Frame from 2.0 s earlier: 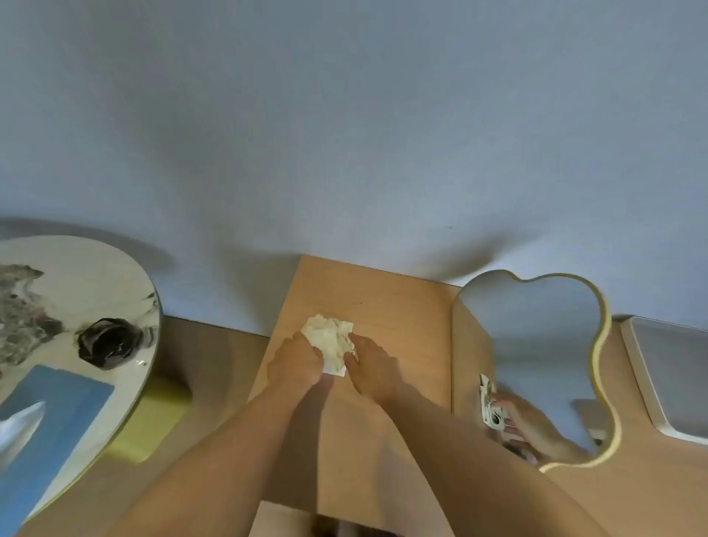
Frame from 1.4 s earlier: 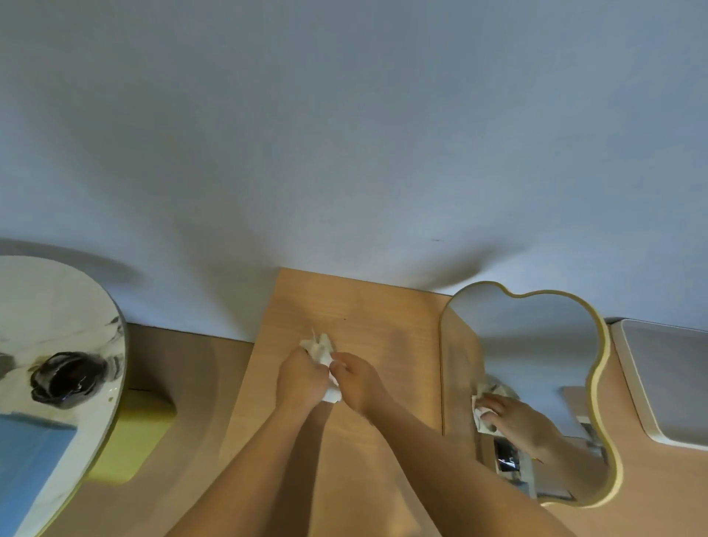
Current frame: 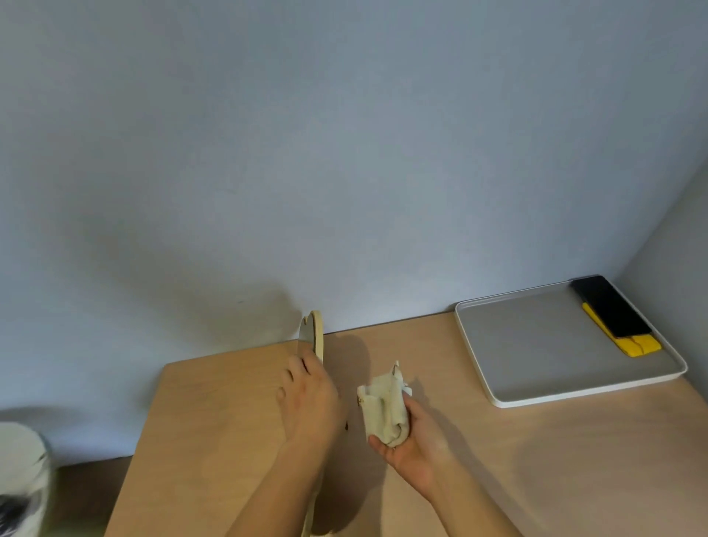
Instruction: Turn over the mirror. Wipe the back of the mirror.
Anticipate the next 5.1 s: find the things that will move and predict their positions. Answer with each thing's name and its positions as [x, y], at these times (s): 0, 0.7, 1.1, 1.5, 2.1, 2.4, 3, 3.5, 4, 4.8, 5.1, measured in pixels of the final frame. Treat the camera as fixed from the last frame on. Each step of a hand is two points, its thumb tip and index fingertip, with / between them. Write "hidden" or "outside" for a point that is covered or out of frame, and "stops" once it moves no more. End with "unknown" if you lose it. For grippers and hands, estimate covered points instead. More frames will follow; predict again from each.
white crumpled rag: [385, 407] [298, 430] [215, 446] [181, 444] [287, 460] [237, 454] [280, 455] [171, 371] [271, 370] [275, 371] [250, 367]
cloud-shaped wooden mirror: [313, 415] [247, 426] [223, 433] [231, 432] [229, 436] [226, 434] [230, 436] stops
left hand: [323, 383]/[307, 356] [213, 389]/[214, 377] [181, 408]/[180, 395] [178, 419]/[183, 405] [178, 420]/[175, 399] [180, 419]/[179, 400] [180, 417]/[176, 398] [179, 417]/[172, 400] [178, 419]/[168, 397] [179, 421]/[176, 401] [181, 419]/[177, 400]
right hand: [399, 394]/[379, 397] [305, 422]/[302, 410] [212, 452]/[227, 421] [183, 470]/[186, 431] [294, 480]/[292, 447] [241, 465]/[239, 445] [297, 467]/[286, 436] [189, 375]/[178, 357] [276, 373]/[269, 366] [281, 375]/[280, 364] [265, 374]/[260, 354]

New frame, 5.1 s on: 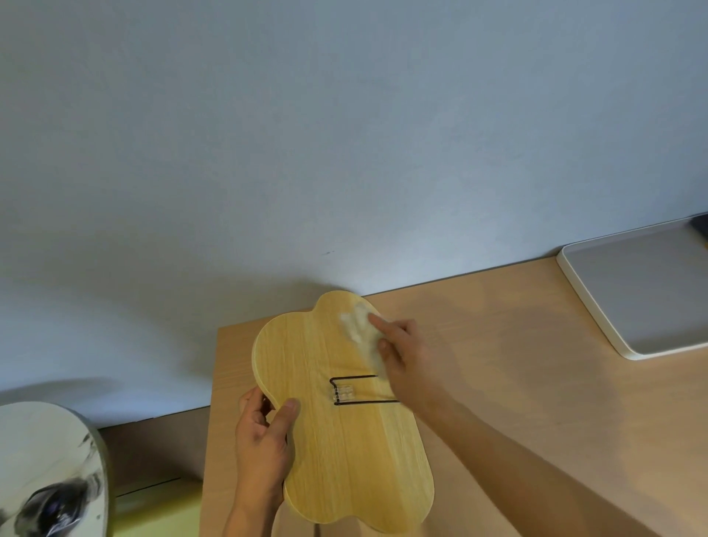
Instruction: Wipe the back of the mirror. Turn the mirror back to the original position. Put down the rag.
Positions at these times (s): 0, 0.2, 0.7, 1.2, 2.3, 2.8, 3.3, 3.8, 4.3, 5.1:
white crumpled rag: [363, 332] [323, 391] [401, 384] [337, 396] [420, 383] [458, 374] [485, 374] [507, 361] [506, 377] [419, 467]
cloud-shaped wooden mirror: [343, 410] [339, 411] [344, 412] [342, 408] [374, 404] [406, 398] [445, 390] [463, 371] [479, 373] [515, 394]
left hand: [294, 400]/[286, 379] [295, 399]/[291, 377] [295, 399]/[289, 379] [301, 394]/[297, 371] [340, 374]/[343, 369] [393, 356]/[404, 348] [459, 353]/[439, 314] [510, 340]/[469, 300] [507, 341]/[465, 299] [445, 528]/[415, 528]
right hand: [384, 341]/[372, 317] [343, 397]/[327, 369] [415, 394]/[405, 369] [360, 403]/[340, 374] [424, 354]/[410, 369] [453, 364]/[456, 364] [480, 361]/[467, 365] [488, 357]/[471, 366] [499, 367]/[481, 373] [421, 464]/[418, 453]

